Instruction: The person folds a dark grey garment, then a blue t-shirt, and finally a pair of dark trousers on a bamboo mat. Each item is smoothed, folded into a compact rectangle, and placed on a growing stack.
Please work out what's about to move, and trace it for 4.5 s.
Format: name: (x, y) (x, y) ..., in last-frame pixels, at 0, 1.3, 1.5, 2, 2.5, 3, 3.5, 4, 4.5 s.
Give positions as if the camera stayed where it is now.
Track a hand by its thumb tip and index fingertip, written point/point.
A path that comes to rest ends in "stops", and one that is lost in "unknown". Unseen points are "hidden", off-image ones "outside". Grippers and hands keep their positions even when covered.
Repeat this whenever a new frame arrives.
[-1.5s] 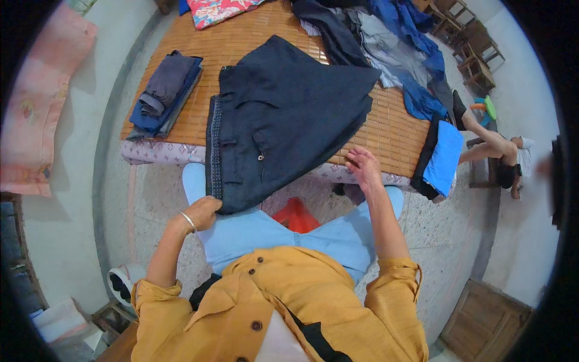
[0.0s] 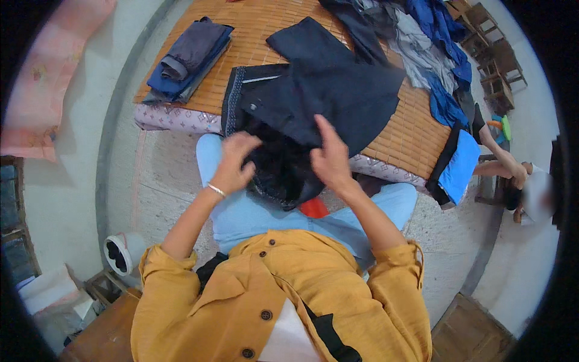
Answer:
dark navy trousers: (312, 104) (293, 118) (282, 128) (273, 129) (277, 130) (269, 136) (262, 147) (261, 149) (264, 169)
left hand: (247, 168)/(253, 142) (160, 121)/(169, 117) (161, 145)/(164, 140) (139, 142)/(142, 123) (276, 242)/(283, 200) (187, 232)/(203, 225) (270, 226)/(269, 209) (259, 221)/(262, 215) (242, 241)/(243, 231)
right hand: (321, 150)/(319, 119) (341, 209)/(346, 194) (319, 219)/(324, 206) (268, 261)/(253, 235) (341, 140)/(353, 128) (321, 165)/(323, 152) (333, 133)/(341, 127) (390, 106)/(382, 101) (401, 162)/(398, 160)

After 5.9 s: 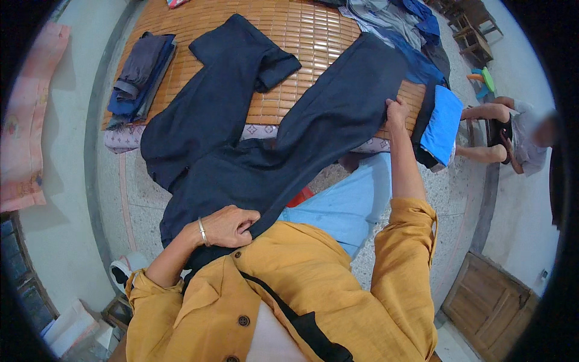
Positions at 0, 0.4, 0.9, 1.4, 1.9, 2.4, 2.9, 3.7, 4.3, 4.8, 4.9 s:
dark navy trousers: (249, 158) (252, 156) (255, 155) (256, 155) (257, 155) (260, 154) (260, 153) (258, 156) (208, 153) (204, 158) (204, 158)
left hand: (247, 234)/(242, 226) (251, 230)/(243, 223) (250, 228)/(241, 222) (251, 228)/(241, 222) (250, 228)/(240, 221) (251, 227)/(241, 221) (250, 227)/(240, 220) (262, 203)/(261, 186) (284, 146)/(274, 129) (290, 166)/(272, 141) (292, 166)/(275, 138)
right hand: (386, 99)/(393, 96) (387, 89)/(394, 86) (387, 86)/(387, 88) (397, 94)/(396, 96) (405, 97)/(404, 98) (404, 104)/(409, 100) (413, 100)/(415, 95) (365, 87)/(364, 87) (306, 155)/(303, 141) (318, 148)/(320, 145) (320, 149)/(322, 148)

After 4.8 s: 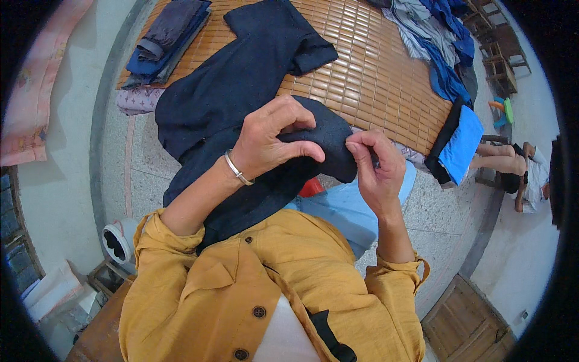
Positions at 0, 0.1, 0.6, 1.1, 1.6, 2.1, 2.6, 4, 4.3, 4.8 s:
dark navy trousers: (231, 131) (231, 131) (232, 135) (265, 144) (290, 150) (297, 149) (300, 142) (269, 120) (269, 135) (281, 151)
left hand: (321, 155)/(309, 126) (324, 156)/(312, 124) (319, 146)/(322, 135) (318, 283)/(330, 268) (322, 333)/(340, 322) (324, 329)/(336, 320) (332, 294)/(339, 284) (259, 129)/(268, 113) (265, 194)/(270, 184) (294, 131)/(294, 125)
right hand: (352, 142)/(354, 140) (353, 144)/(356, 144) (355, 152)/(358, 149) (400, 290)/(392, 284) (417, 333)/(403, 332) (426, 332)/(410, 340) (422, 279)/(412, 283) (337, 82)/(311, 85) (313, 95)/(312, 85) (324, 108)/(323, 107)

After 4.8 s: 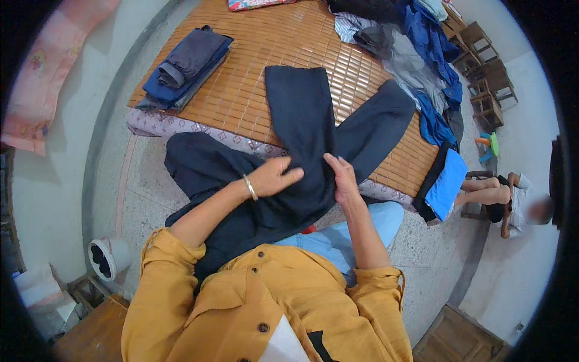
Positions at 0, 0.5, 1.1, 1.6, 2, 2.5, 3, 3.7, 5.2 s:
dark navy trousers: (285, 192) (282, 184) (290, 170) (294, 166) (284, 164) (295, 168) (287, 163) (287, 158) (283, 174)
left hand: (300, 175)/(299, 169) (280, 211)/(273, 200) (278, 158)/(274, 138) (278, 189)/(282, 182) (212, 140)/(215, 130) (225, 159)/(231, 151) (265, 205)/(281, 192) (265, 194)/(281, 184) (217, 171)/(220, 168)
right hand: (326, 155)/(324, 153) (331, 108)/(329, 113) (392, 167)/(396, 165) (396, 147)/(397, 146) (455, 154)/(452, 153) (421, 133)/(425, 132) (432, 145)/(429, 146) (399, 160)/(403, 158) (365, 155)/(375, 145)

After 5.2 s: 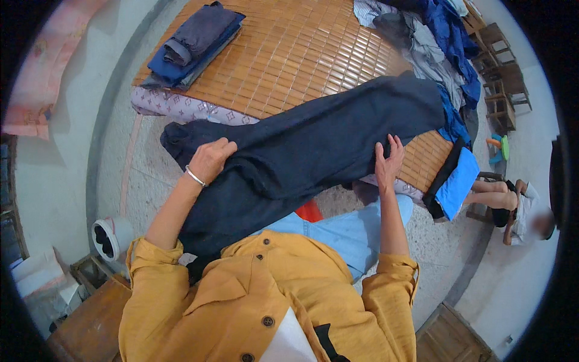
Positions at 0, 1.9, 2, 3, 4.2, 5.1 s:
dark navy trousers: (294, 158) (293, 168) (293, 168) (289, 178) (276, 153) (271, 145)
left hand: (224, 152)/(228, 150) (258, 194)/(255, 179) (252, 187)/(248, 169) (231, 233)/(226, 217) (256, 175)/(256, 165) (262, 164)/(262, 162)
right hand: (379, 145)/(390, 135) (349, 133)/(347, 136) (350, 134)/(348, 137) (361, 153)/(358, 157) (287, 182)/(291, 177) (278, 166)/(276, 170)

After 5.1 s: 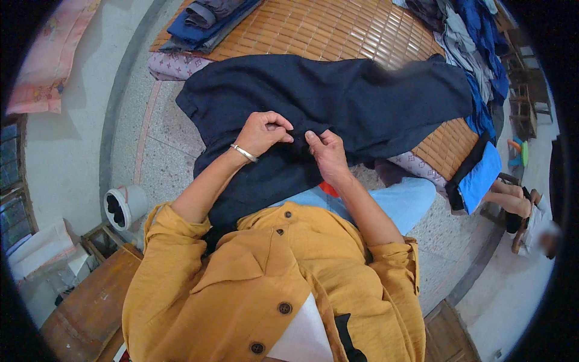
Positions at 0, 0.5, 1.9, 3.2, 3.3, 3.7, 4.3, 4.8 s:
dark navy trousers: (299, 113) (323, 113) (322, 129) (340, 132) (341, 133) (341, 135) (351, 138) (354, 128)
left hand: (288, 132)/(288, 130) (297, 138)/(290, 125) (169, 134)/(161, 126) (193, 114)/(190, 103) (196, 117)/(194, 106) (195, 118)/(192, 107) (193, 107)/(190, 99) (207, 113)/(205, 104)
right hand: (305, 135)/(302, 140) (300, 132)/(302, 145) (395, 107)/(398, 92) (445, 164)/(449, 161) (442, 162)/(447, 159) (442, 150)/(450, 141) (469, 168)/(471, 161) (442, 113)/(441, 106)

